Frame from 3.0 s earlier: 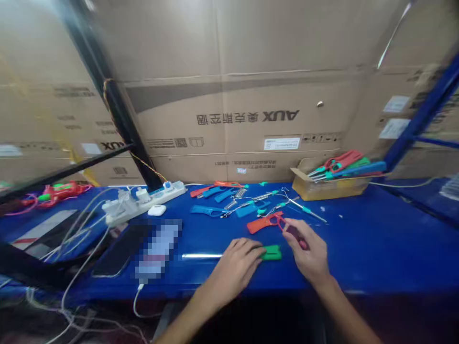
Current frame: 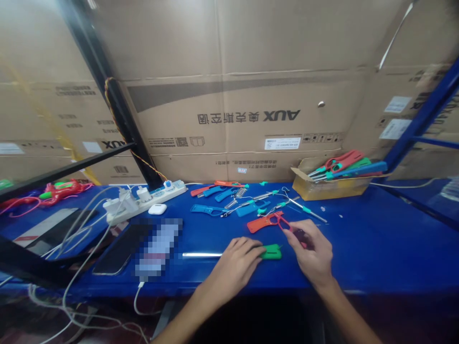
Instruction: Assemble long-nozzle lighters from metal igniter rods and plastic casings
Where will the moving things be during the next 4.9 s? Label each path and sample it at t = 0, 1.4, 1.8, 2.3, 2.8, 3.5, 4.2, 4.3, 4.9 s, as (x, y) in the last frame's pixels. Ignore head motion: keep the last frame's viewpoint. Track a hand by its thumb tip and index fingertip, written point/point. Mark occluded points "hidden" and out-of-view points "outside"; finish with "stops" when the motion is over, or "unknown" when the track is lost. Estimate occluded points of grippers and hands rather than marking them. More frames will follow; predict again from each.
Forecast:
right hand: (285, 232)/(287, 224) (291, 233)/(285, 219) (286, 234)/(284, 220) (286, 235)/(284, 221) (291, 234)/(283, 220) (290, 230)/(287, 220) (290, 231)/(288, 222) (294, 228)/(285, 223) (289, 230)/(295, 227)

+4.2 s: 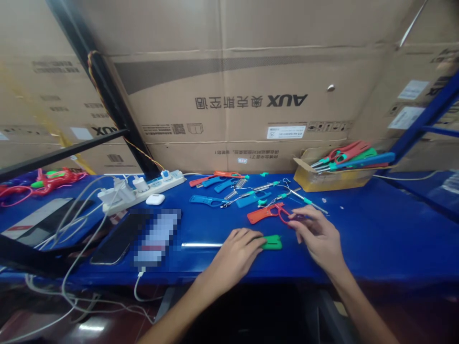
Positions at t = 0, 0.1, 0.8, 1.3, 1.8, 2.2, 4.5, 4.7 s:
green long-nozzle lighter: (247, 244) (248, 244) (247, 244) (250, 241) (244, 242) (245, 233) hidden hidden
left hand: (262, 250)/(271, 242) (263, 251)/(270, 242) (264, 250)/(271, 243) (261, 251)/(272, 247) (258, 248)/(268, 246) (259, 257)/(269, 255) unknown
right hand: (292, 223)/(291, 214) (296, 220)/(287, 215) (291, 222)/(298, 219) (293, 231)/(285, 232) (255, 252)/(254, 249) (260, 249)/(250, 238) unknown

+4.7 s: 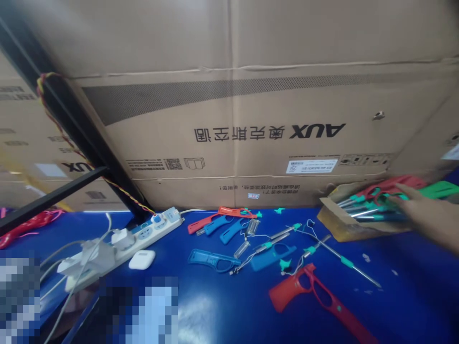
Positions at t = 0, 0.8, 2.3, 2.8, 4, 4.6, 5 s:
blue lighter casing half: (268, 258) (271, 241) (289, 339) (289, 339) outside outside outside
metal igniter rod with wires: (258, 251) (258, 251) (270, 232) (276, 273) outside outside (250, 321)

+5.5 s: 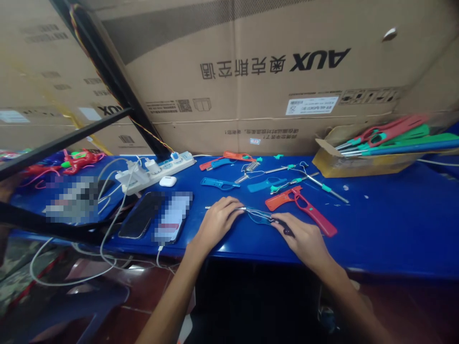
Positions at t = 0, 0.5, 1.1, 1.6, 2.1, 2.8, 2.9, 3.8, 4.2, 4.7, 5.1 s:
blue lighter casing half: (261, 218) (263, 222) (263, 221) (262, 222) (262, 221) (264, 221) (264, 221) (267, 226) (267, 228) (265, 229) (262, 230)
metal igniter rod with wires: (233, 208) (233, 216) (235, 216) (233, 218) (234, 217) (235, 218) (235, 219) (234, 224) (232, 228) (229, 234) (229, 234)
thin dark-handled screwdriver: (288, 231) (292, 235) (291, 231) (291, 234) (292, 236) (292, 238) (293, 238) (293, 237) (293, 239) (324, 244) (320, 239)
left hand: (244, 211)/(246, 209) (247, 215)/(250, 214) (243, 216)/(248, 217) (243, 217)/(244, 215) (246, 219)/(246, 219) (246, 220)/(252, 220) (246, 221)/(251, 220) (264, 226)/(263, 225) (262, 220)/(260, 222) (261, 225)/(260, 224) (255, 227)/(261, 226)
right hand: (276, 225)/(272, 219) (279, 227)/(273, 224) (279, 225)/(274, 223) (283, 228)/(271, 223) (285, 230)/(270, 225) (283, 230)/(271, 222) (283, 229)/(271, 222) (282, 231)/(273, 226) (281, 231)/(271, 223) (279, 232)/(267, 222) (269, 236)/(264, 223)

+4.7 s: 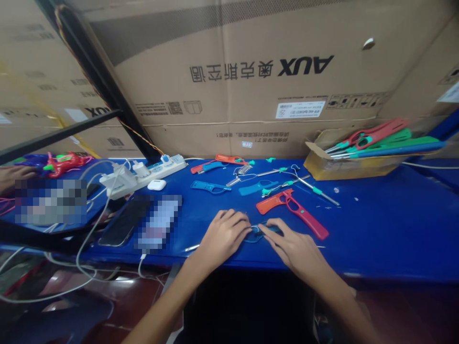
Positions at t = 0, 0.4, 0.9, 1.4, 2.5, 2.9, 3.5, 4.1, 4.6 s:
blue lighter casing half: (256, 233) (253, 234) (251, 235) (252, 236) (255, 229) (258, 230) (265, 230) stops
metal igniter rod with wires: (219, 239) (218, 239) (219, 234) (218, 236) (222, 224) stops
small green trigger piece: (265, 192) (265, 192) (265, 192) (265, 192) (265, 192) (265, 192) (267, 192) (267, 177) (265, 185)
thin dark-handled screwdriver: (316, 247) (311, 242) (307, 239) (308, 242) (314, 246) (308, 233) hidden hidden (286, 195)
left hand: (251, 228)/(250, 228) (246, 232)/(252, 230) (242, 234)/(246, 233) (243, 234)/(244, 234) (249, 230)/(252, 223) (230, 158)/(231, 158) (263, 194)/(266, 191) (271, 179)/(271, 168) (260, 182)/(263, 187)
right hand: (270, 237)/(259, 226) (259, 240)/(255, 227) (257, 240)/(254, 230) (259, 240)/(256, 231) (262, 233)/(261, 221) (267, 232)/(262, 227) (271, 185)/(270, 187) (269, 183)/(263, 165) (266, 193)/(262, 173)

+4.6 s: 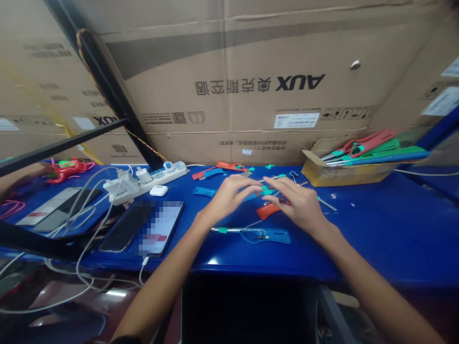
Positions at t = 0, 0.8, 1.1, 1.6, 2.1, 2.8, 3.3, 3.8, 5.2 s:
metal igniter rod with wires: (223, 230) (224, 231) (224, 230) (223, 232) (224, 231) (223, 240) (227, 233) (229, 233) (225, 229)
small green trigger piece: (265, 191) (252, 236) (252, 235) (256, 235) (259, 234) (259, 238) (261, 238) (261, 239) (260, 231)
thin dark-handled screwdriver: (285, 201) (313, 235) (313, 235) hidden hidden (317, 239) (311, 235) (311, 234) (294, 243)
left hand: (260, 188)/(263, 193) (245, 233)/(243, 236) (244, 231)/(242, 234) (248, 231)/(245, 234) (250, 230)/(248, 231) (252, 234)/(249, 236) (252, 234)/(251, 238) (244, 237)/(247, 232) (234, 177)/(231, 179)
right hand: (266, 199)/(262, 179) (272, 246)/(267, 239) (270, 246)/(268, 241) (274, 243)/(267, 243) (275, 243)/(268, 244) (277, 243)/(269, 244) (274, 247)/(259, 241) (271, 249)/(261, 242) (286, 239)/(275, 232)

